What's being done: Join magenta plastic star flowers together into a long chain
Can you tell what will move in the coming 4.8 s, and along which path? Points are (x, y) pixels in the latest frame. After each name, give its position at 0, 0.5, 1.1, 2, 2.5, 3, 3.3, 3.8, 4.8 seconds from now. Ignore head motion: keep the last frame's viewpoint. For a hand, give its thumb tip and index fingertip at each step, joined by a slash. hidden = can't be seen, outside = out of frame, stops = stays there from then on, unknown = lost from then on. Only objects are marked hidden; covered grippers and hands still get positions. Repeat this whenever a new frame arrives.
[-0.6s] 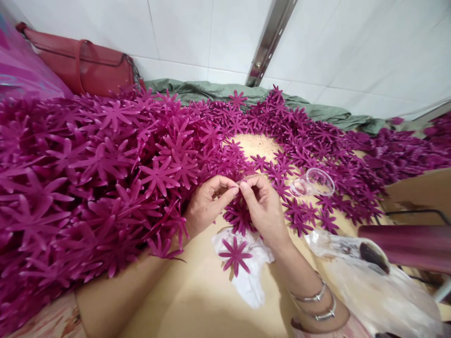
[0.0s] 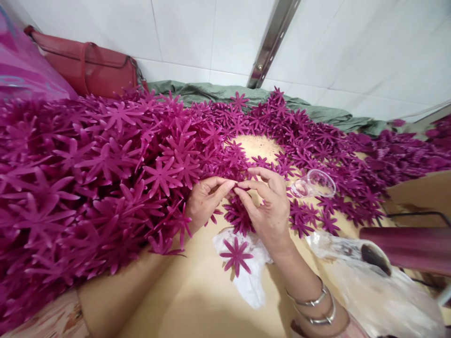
left hand: (237, 183)/(237, 189) (238, 187)/(238, 184) (236, 188)/(239, 185) (234, 189)/(236, 191) (232, 184)/(228, 188) (225, 175)/(225, 177) (237, 187)/(239, 175) (238, 189)/(241, 188) (235, 186)/(238, 187)
right hand: (240, 187)/(238, 184) (241, 188)/(237, 186) (240, 188)/(236, 191) (238, 188)/(235, 193) (247, 183)/(245, 178) (245, 183)/(250, 177) (247, 184)/(246, 181) (243, 188)/(243, 188) (243, 188)/(244, 191)

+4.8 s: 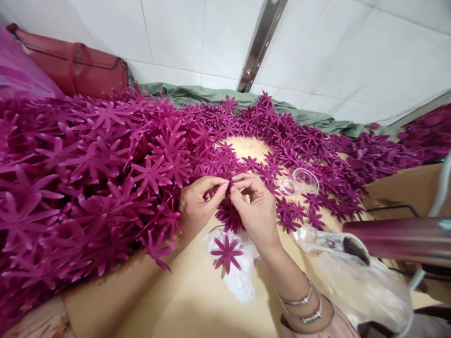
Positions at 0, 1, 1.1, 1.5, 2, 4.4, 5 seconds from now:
magenta plastic star flower: (230, 185) (251, 171) (251, 172) (251, 171) (251, 171) (238, 179) (230, 180)
magenta plastic star flower: hidden (210, 173) (212, 171) (214, 174) hidden (207, 235) (207, 235)
left hand: (225, 185)/(228, 185) (198, 164)/(206, 169) (209, 168)/(207, 170) (218, 178)/(210, 173) unknown
right hand: (233, 187)/(233, 189) (252, 175)/(262, 170) (251, 174)/(260, 174) (248, 175)/(256, 174) (246, 174)/(251, 178) (234, 182)/(240, 173) (231, 184)/(234, 187)

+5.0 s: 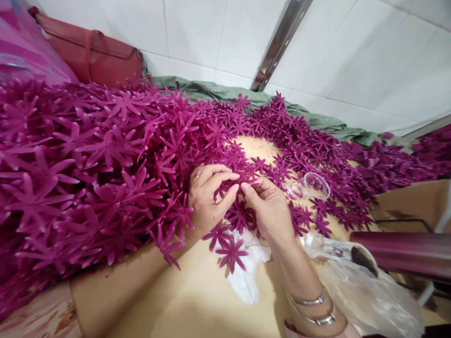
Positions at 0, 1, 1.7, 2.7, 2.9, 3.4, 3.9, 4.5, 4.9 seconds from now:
magenta plastic star flower: (241, 178) (257, 179) (240, 181) (241, 195) hidden hidden hidden hidden hidden
stack of magenta plastic star flowers: (240, 215) (240, 215) (240, 215) (240, 215) (242, 210) (262, 177) (243, 182) (241, 186) (246, 190)
left hand: (235, 184)/(240, 178) (211, 171)/(213, 160) (224, 180)/(234, 171) (211, 179)/(219, 167) (227, 192)/(242, 188) (233, 188)/(239, 179) (234, 183)/(231, 170) (233, 182)/(234, 179) (237, 184)/(240, 196)
right hand: (242, 183)/(244, 186) (259, 175)/(266, 180) (247, 181)/(254, 176) (246, 198)/(248, 192) (239, 219)/(241, 202) (260, 184)/(271, 170) (237, 192)/(243, 165) (236, 188)/(237, 170) (240, 185)/(238, 180)

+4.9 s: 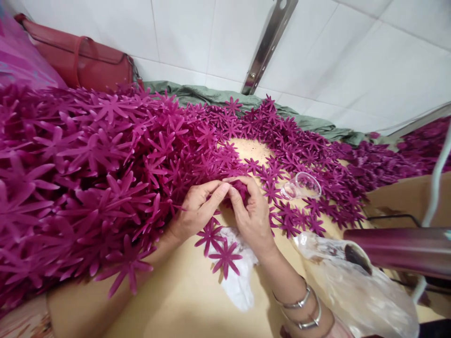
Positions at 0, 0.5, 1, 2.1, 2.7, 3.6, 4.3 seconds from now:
stack of magenta plastic star flowers: (237, 192) (243, 185) (227, 179) (233, 189) (226, 189) (231, 184) (230, 184)
left hand: (228, 186)/(233, 197) (226, 184)/(232, 178) (229, 185)/(223, 165) (219, 178)/(221, 185) (226, 184)/(223, 172) (228, 183)/(227, 174) (231, 188)/(225, 173)
right hand: (232, 187)/(230, 181) (242, 194)/(236, 180) (219, 200)/(233, 163) (233, 190)/(229, 179) (223, 203)/(222, 174) (235, 186)/(234, 184) (238, 185)/(235, 187)

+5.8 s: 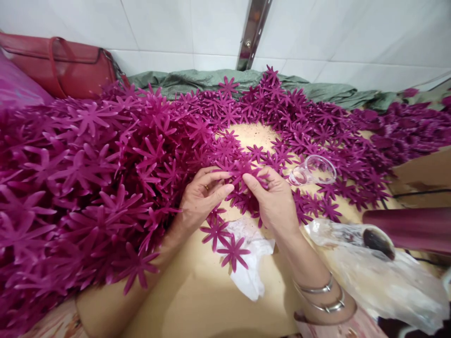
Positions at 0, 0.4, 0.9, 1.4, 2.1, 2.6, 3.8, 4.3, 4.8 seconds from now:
stack of magenta plastic star flowers: (240, 176) (257, 172) (250, 175) (235, 180) (249, 161) (234, 177) (259, 161) (251, 168) (252, 176)
left hand: (232, 184)/(232, 177) (217, 175)/(217, 179) (221, 176)/(217, 179) (229, 185)/(228, 186) (204, 178)/(204, 154) (233, 187)/(221, 168) (219, 173)/(204, 168) (219, 175)/(221, 170) (216, 175)/(212, 162)
right hand: (244, 175)/(248, 181) (260, 165)/(259, 172) (253, 169)/(255, 179) (240, 177)/(249, 189) (249, 170)/(248, 164) (240, 180)/(246, 162) (279, 159)/(260, 169) (251, 171)/(253, 177) (256, 168)/(252, 180)

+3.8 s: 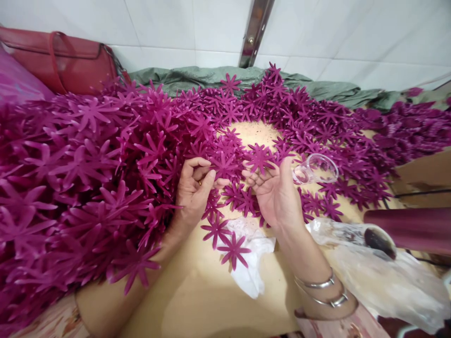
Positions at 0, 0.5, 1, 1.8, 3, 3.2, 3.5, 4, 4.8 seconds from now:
stack of magenta plastic star flowers: (260, 159) (252, 166) (253, 174) (232, 180) (245, 169) (231, 177) (233, 179) (257, 152) (250, 184)
left hand: (220, 171)/(205, 165) (220, 173)/(222, 167) (217, 172)/(213, 160) (226, 182)/(221, 161) (218, 173)/(212, 157) (228, 181)/(221, 160) (227, 180)/(220, 159) (214, 173)/(205, 150) (217, 180)/(220, 163)
right hand: (281, 157)/(262, 167) (252, 169)/(254, 175) (257, 166)/(253, 178) (235, 179)/(234, 183) (249, 171)/(256, 184) (237, 178)/(245, 190) (236, 178)/(247, 190) (259, 163)/(256, 159) (246, 184)/(248, 179)

